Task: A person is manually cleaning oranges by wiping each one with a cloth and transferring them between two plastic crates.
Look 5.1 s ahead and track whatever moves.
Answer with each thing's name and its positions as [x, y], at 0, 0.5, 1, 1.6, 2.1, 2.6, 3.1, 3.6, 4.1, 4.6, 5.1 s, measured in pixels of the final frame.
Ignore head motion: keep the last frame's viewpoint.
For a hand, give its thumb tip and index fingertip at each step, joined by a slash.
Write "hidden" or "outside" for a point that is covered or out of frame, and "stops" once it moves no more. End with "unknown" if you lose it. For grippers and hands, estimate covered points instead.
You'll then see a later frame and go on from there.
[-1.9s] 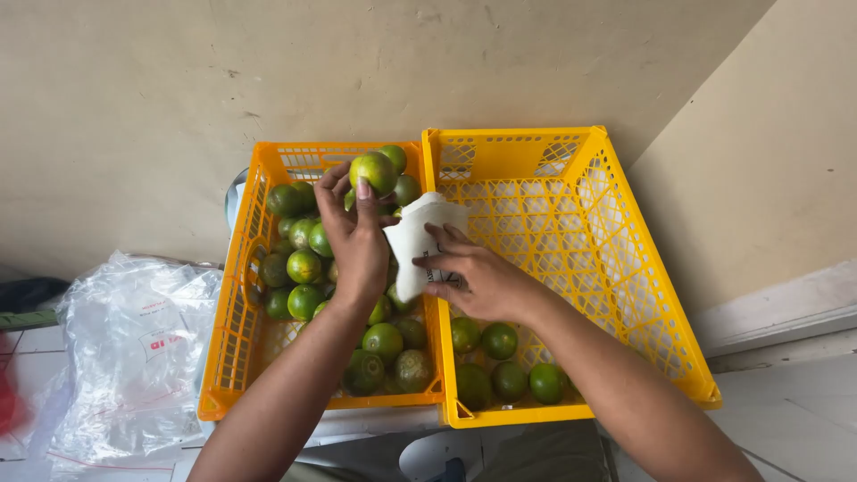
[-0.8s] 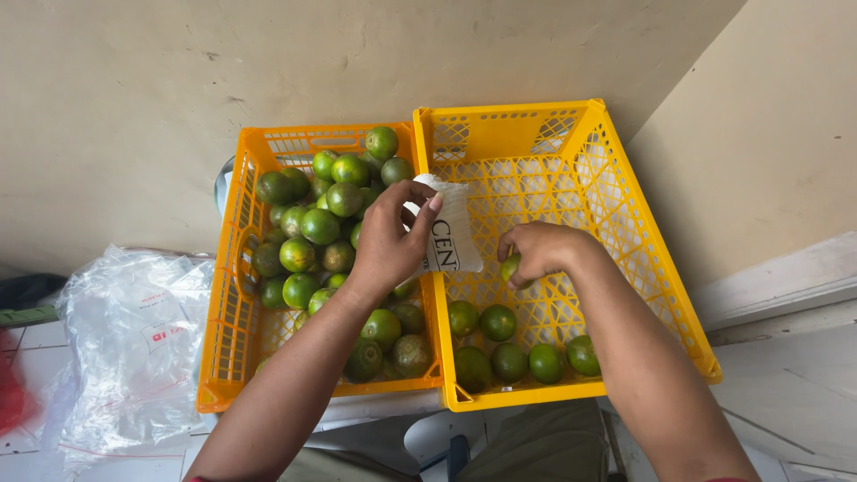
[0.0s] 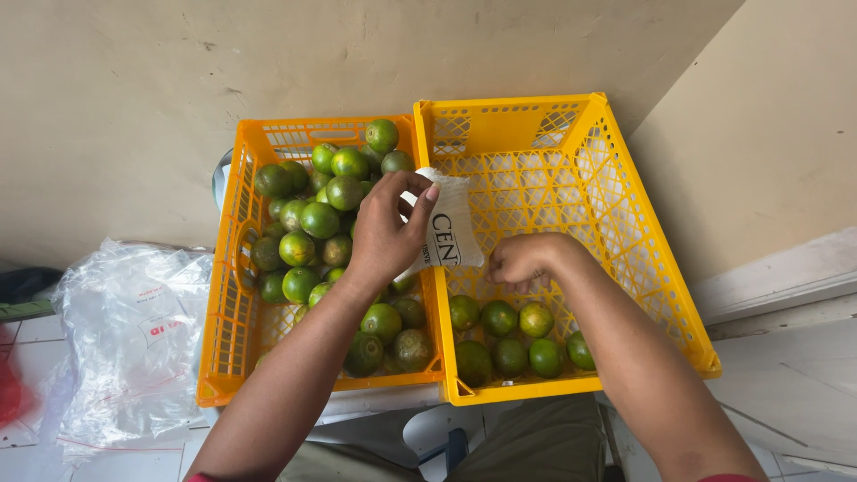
white cloth with black lettering: [449, 225] [432, 222] [416, 221] [411, 199] [485, 206] [470, 221] [456, 206] [465, 218] [465, 219] [467, 215] [467, 224]
green orange: hidden hidden hidden hidden [413, 198] [438, 199] [435, 192] [448, 193] stops
left hand: [430, 187]/[428, 190] [388, 196]/[387, 200] [372, 239]/[368, 220] [374, 245]/[373, 204] [395, 171]/[404, 194] [420, 185]/[441, 185] [435, 200]/[439, 171] [451, 211]/[453, 173] [453, 211]/[455, 170] [451, 208]/[449, 168] [456, 212]/[460, 181]
right hand: [495, 280]/[501, 271] [493, 260]/[485, 248] [420, 273]/[423, 237] [429, 237]/[431, 204] [477, 170]/[497, 161] [487, 172]/[465, 199] [461, 202]/[440, 160] [478, 187]/[449, 152] [477, 186]/[456, 151] stops

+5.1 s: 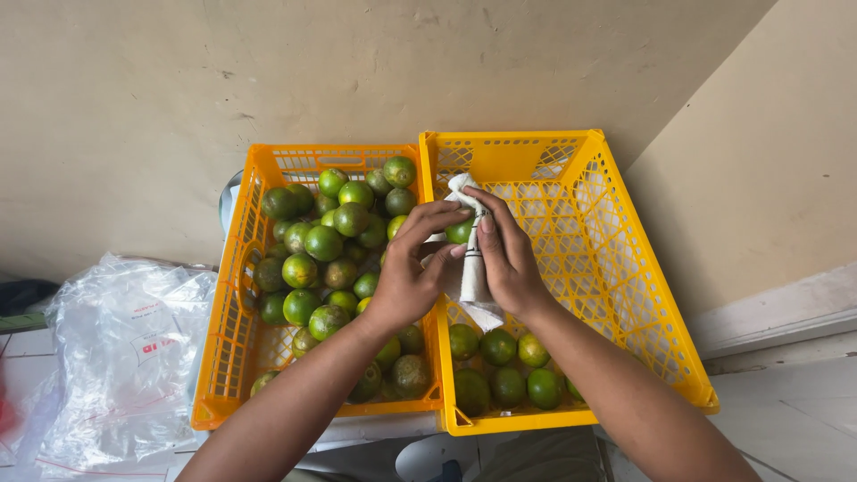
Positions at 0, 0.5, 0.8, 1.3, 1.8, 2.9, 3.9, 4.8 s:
white cloth with black lettering: [473, 254] [475, 253] [469, 233] [473, 230] [471, 231] [476, 258] stops
left hand: [461, 242]/[467, 213] [461, 243]/[471, 213] [447, 229]/[449, 199] [455, 230]/[455, 208] [443, 222]/[446, 202] [459, 243]/[478, 213] [460, 240]/[465, 207] [465, 248]/[475, 214]
right hand: [488, 221]/[465, 187] [490, 222]/[470, 187] [457, 236]/[458, 193] [463, 231]/[466, 190] [461, 232]/[459, 190] [487, 220]/[466, 190] [491, 224]/[469, 190] [495, 225]/[470, 192]

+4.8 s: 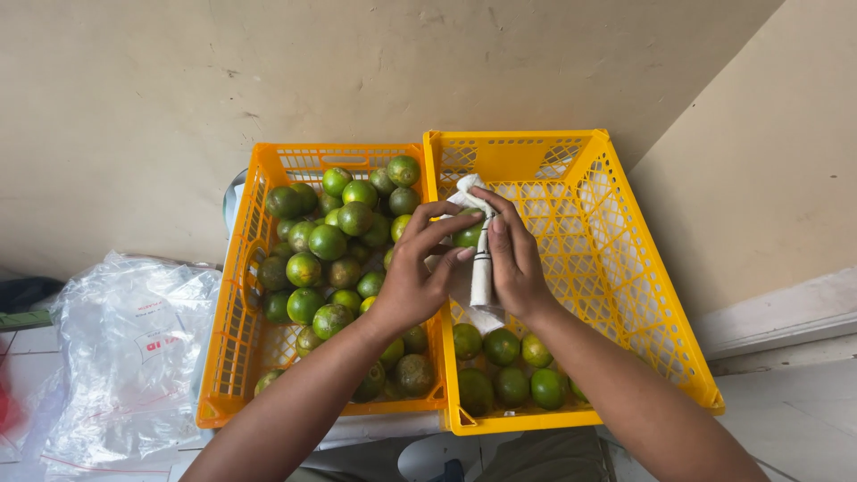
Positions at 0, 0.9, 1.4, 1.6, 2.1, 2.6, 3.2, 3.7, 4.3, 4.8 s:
white cloth with black lettering: [481, 254] [473, 232] [478, 254] [477, 232] [477, 231] [477, 231] [479, 247] [477, 251] [482, 251] [486, 251]
green orange: [467, 228] [455, 216] [464, 226] [459, 216] [457, 216] [460, 215] [463, 220] stops
left hand: [467, 246]/[478, 212] [456, 231]/[455, 197] [456, 238]/[473, 207] [443, 223]/[456, 208] [444, 227]/[453, 207] [447, 224]/[454, 209] [454, 231]/[457, 199] [444, 220]/[452, 200] [445, 219]/[455, 206] [437, 217]/[455, 218]
right hand: [498, 223]/[473, 189] [470, 229]/[463, 186] [490, 222]/[468, 186] [474, 225]/[468, 183] [468, 230]/[464, 191] [471, 229]/[469, 188] [487, 224]/[473, 202] [481, 230]/[472, 203] [491, 222]/[475, 210] [490, 221]/[478, 209]

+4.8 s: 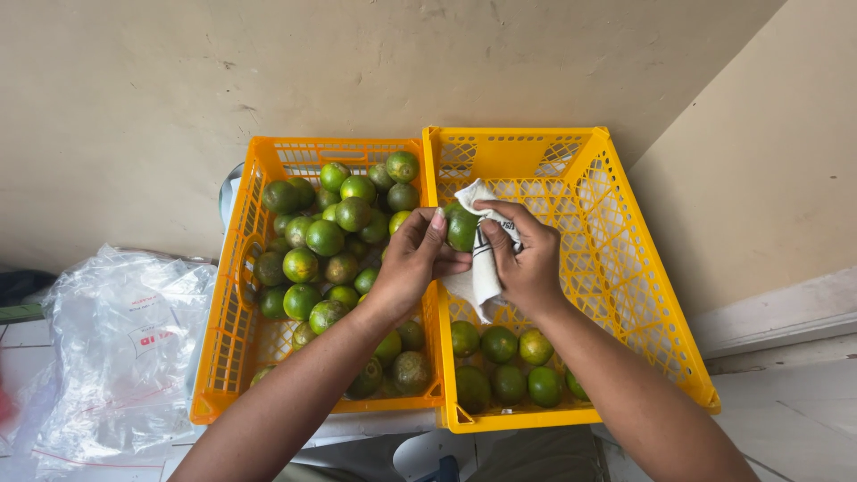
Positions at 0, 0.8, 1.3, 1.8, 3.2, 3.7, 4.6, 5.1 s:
white cloth with black lettering: [485, 250] [467, 235] [470, 236] [473, 236] [477, 234] [473, 236] [477, 233] [476, 244]
green orange: [461, 226] [452, 218] [451, 218] [456, 212] [458, 207] [457, 213] stops
left hand: [436, 216]/[455, 217] [430, 220]/[443, 205] [431, 222]/[447, 197] [440, 221]/[448, 192] [444, 219]/[450, 191] [448, 230]/[447, 199] [448, 223]/[452, 203] [444, 221]/[451, 199]
right hand: [489, 220]/[477, 208] [464, 236]/[460, 205] [456, 244]/[458, 203] [463, 237]/[466, 203] [465, 236]/[473, 192] [463, 238]/[466, 199] [472, 231]/[469, 202] [476, 230]/[470, 212]

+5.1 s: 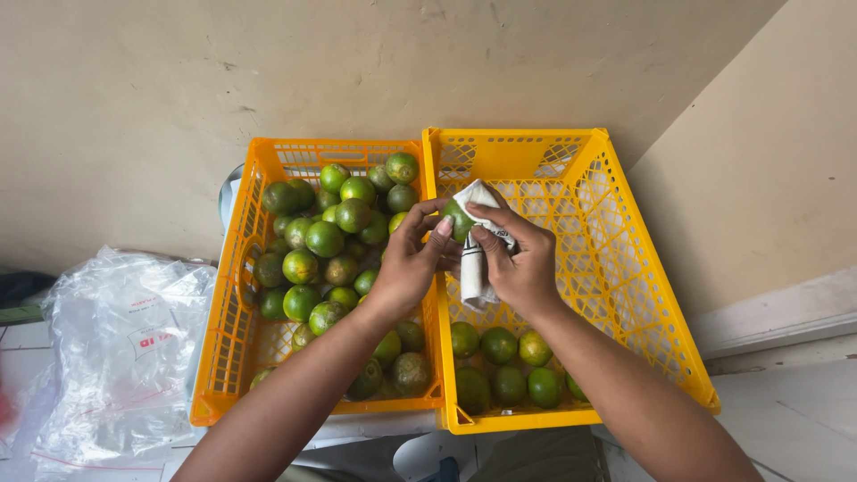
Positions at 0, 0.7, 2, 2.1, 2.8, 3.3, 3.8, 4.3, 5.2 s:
right hand: [477, 232]/[470, 214] [463, 242]/[471, 205] [475, 231]/[473, 214] [466, 236]/[471, 203] [477, 229]/[471, 221] [478, 229]/[469, 223] [476, 229]/[473, 226] [474, 235]/[455, 199] [458, 238]/[457, 200]

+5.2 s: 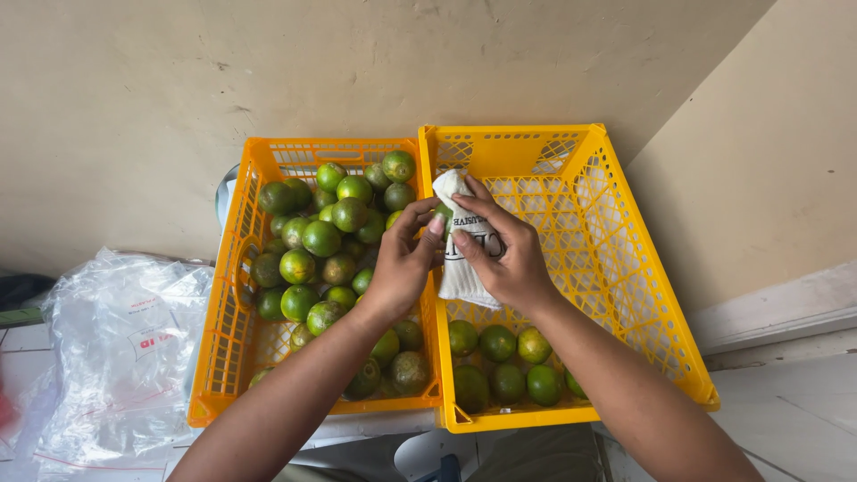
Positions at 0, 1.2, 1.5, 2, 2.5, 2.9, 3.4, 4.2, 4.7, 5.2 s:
white cloth with black lettering: [465, 237] [473, 252] [473, 244] [470, 244] [472, 243] [473, 242] stops
left hand: [432, 223]/[441, 202] [452, 232]/[443, 198] [450, 231]/[448, 199] [450, 232]/[444, 197] [453, 229]/[449, 195] [445, 220]/[446, 188] [454, 230]/[449, 188] [444, 223]/[444, 190] stops
right hand: [454, 236]/[454, 197] [479, 221]/[466, 192] [476, 220]/[467, 186] [468, 227]/[460, 194] [471, 229]/[465, 194] [470, 228]/[467, 194] [472, 229]/[468, 190] [467, 234]/[465, 194] stops

